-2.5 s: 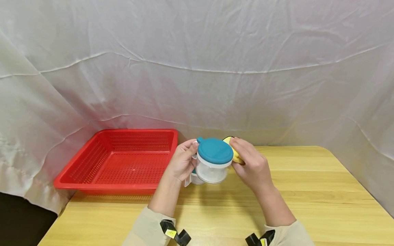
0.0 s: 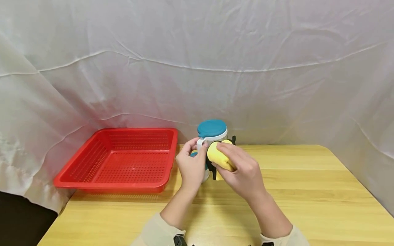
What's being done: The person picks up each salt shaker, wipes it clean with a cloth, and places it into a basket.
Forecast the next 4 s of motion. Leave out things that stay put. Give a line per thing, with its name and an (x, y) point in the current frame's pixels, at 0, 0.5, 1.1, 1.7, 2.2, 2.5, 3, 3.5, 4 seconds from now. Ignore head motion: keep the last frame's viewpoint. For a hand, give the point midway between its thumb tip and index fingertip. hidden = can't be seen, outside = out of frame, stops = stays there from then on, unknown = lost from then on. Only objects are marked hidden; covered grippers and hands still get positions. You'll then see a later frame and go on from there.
yellow cloth with black trim: (220, 156) (226, 153) (218, 158) (228, 152) (219, 157) (215, 158) (231, 150) (219, 157) (216, 159)
left hand: (205, 140) (202, 138) (200, 138) (198, 137) (200, 138) (203, 139) (196, 136) stops
right hand: (216, 155) (224, 150) (216, 156) (227, 149) (218, 154) (214, 157) (230, 147) (218, 155) (215, 157)

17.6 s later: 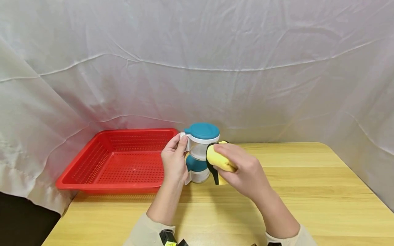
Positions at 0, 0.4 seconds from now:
yellow cloth with black trim: (219, 159) (229, 153)
right hand: (216, 159) (227, 150)

